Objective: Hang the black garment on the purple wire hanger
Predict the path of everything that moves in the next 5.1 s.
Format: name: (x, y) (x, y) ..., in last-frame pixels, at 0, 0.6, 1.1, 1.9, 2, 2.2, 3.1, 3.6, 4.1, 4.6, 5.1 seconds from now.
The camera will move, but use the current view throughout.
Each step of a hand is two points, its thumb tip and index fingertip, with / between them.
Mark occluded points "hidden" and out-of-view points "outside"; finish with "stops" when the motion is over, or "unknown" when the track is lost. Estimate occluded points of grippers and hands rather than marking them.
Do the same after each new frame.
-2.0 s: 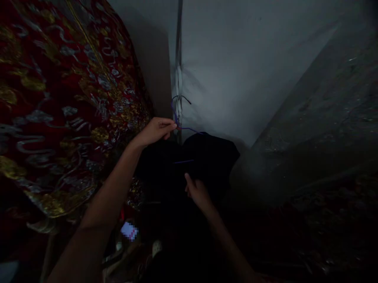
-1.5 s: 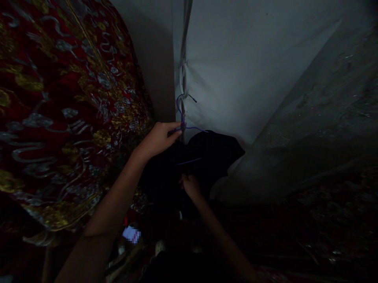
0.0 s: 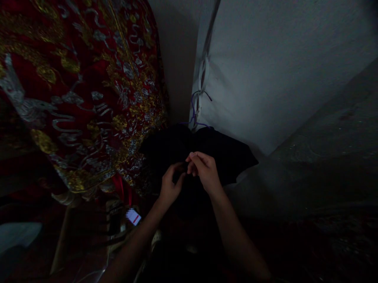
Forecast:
black garment: (190, 169) (186, 161) (196, 169) (213, 229) (206, 220) (191, 209) (187, 171) (201, 171) (204, 173) (181, 185) (179, 187)
purple wire hanger: (194, 126) (194, 126) (194, 126) (194, 126) (194, 126) (194, 126) (197, 126) (195, 127) (195, 127) (170, 132) (178, 154)
left hand: (183, 173)/(184, 165) (166, 133)/(169, 134) (162, 161)/(161, 165) (196, 207)/(196, 208) (186, 209)/(182, 212) (167, 193)/(165, 197) (165, 140)/(168, 142) (163, 134)/(165, 127) (161, 138)/(164, 135) (175, 136)/(185, 140) (169, 157)/(170, 161)
right hand: (190, 151)/(187, 161) (188, 158)/(188, 167) (196, 181)/(195, 191) (208, 197)/(207, 197) (206, 188)/(204, 187) (199, 172)/(195, 156) (234, 150)/(255, 136) unknown

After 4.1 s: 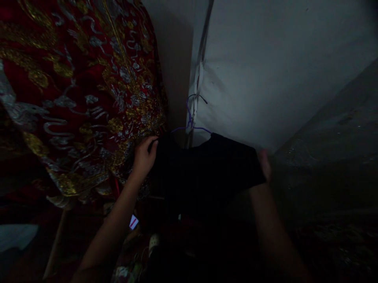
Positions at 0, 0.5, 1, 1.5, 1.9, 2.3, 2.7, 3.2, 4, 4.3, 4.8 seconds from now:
black garment: (200, 177) (175, 190) (174, 191) (188, 171) (196, 179) (185, 173) (182, 172) (187, 168) (186, 163) (187, 163) (194, 198)
purple wire hanger: (191, 130) (167, 135) (174, 158) (197, 121) (198, 129) stops
left hand: (157, 141)/(160, 138) (170, 140)/(181, 143) (164, 161)/(165, 165) (176, 166)/(175, 165) (172, 163)/(172, 168) (178, 180)/(175, 178) (180, 187)/(181, 188) (186, 188)/(187, 191) (162, 134)/(163, 133) (147, 153)/(149, 159) (186, 175)/(187, 178)

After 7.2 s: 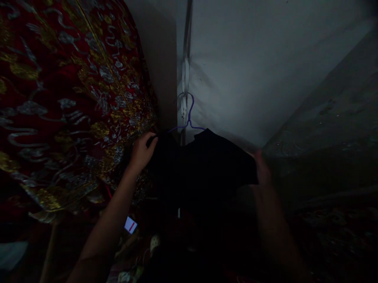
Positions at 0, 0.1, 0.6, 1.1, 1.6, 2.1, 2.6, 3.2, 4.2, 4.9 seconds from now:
black garment: (195, 173) (193, 170) (179, 206) (166, 177) (186, 168) (183, 166) (182, 166) (175, 166) (182, 170) (199, 224)
purple wire hanger: (189, 127) (187, 125) (178, 159) (162, 124) (182, 126) stops
left hand: (157, 137)/(159, 135) (158, 134)/(159, 131) (178, 164)/(185, 165) (165, 122)/(163, 132) (186, 123)/(183, 130) (161, 168)/(163, 165) (186, 200)/(187, 201) (178, 187)/(177, 183) (145, 166)/(146, 170) (189, 203)/(192, 193)
right hand: (235, 150)/(229, 150) (238, 150)/(233, 148) (216, 220)/(202, 208) (205, 197)/(196, 198) (181, 171)/(183, 186) (184, 187)/(185, 196) (186, 196)/(185, 207) (178, 158)/(175, 170) (179, 178)/(179, 189) (195, 191)/(190, 193)

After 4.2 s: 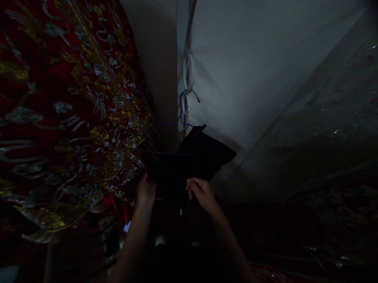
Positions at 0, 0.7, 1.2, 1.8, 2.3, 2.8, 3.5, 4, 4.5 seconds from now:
black garment: (188, 169) (214, 222) (193, 202) (193, 172) (199, 177) (203, 167) (162, 220) (187, 173) (178, 178)
purple wire hanger: (181, 127) (181, 127) (181, 127) (186, 128) (186, 128) (173, 120) (190, 160) (202, 114) (213, 133)
left hand: (149, 169)/(150, 173) (201, 202)/(202, 192) (157, 190)/(156, 196) (154, 142)/(161, 138) (155, 133)/(156, 125) (161, 130)/(159, 132) (215, 148)/(226, 154) (141, 178)/(147, 171) (166, 194)/(161, 189)
right hand: (187, 178)/(187, 189) (205, 189)/(201, 192) (212, 152)/(212, 157) (239, 136)/(239, 129) unknown

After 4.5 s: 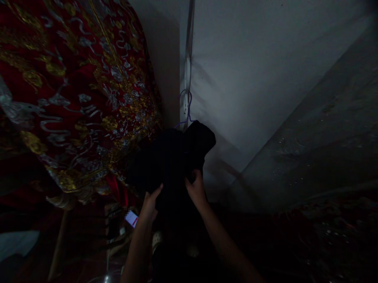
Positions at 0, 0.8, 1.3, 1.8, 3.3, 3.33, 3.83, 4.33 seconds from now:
black garment: (174, 171) (187, 162) (184, 163) (182, 165) (204, 165) (204, 167) (196, 209) (176, 186)
left hand: (162, 183)/(158, 179) (189, 194)/(191, 194) (189, 197)/(193, 194) (185, 188)/(186, 185) (176, 174)/(178, 176) (177, 175)/(179, 177) (189, 193)/(189, 186) (151, 170)/(147, 178)
right hand: (187, 176)/(192, 174) (189, 188)/(195, 192) (192, 192)/(192, 199) (191, 139)/(190, 146) (183, 180)/(187, 164) (183, 182)/(185, 165) (196, 173)/(187, 171) (199, 152)/(200, 157)

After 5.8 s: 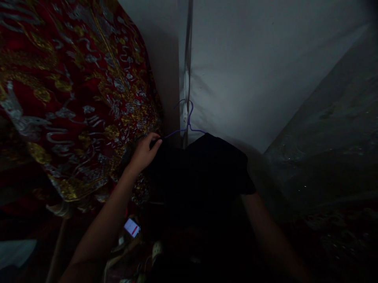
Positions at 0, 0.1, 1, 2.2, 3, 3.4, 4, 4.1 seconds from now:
black garment: (198, 179) (198, 179) (203, 179) (187, 170) (184, 168) (182, 171) (180, 173) (177, 174)
purple wire hanger: (189, 131) (189, 132) (202, 121) (183, 129) stops
left hand: (162, 140)/(162, 138) (162, 140)/(161, 139) (182, 142)/(190, 134) (186, 126)/(184, 135) (182, 198)/(182, 192) (184, 200)/(186, 202) (178, 156)/(181, 154) (179, 152)/(180, 156)

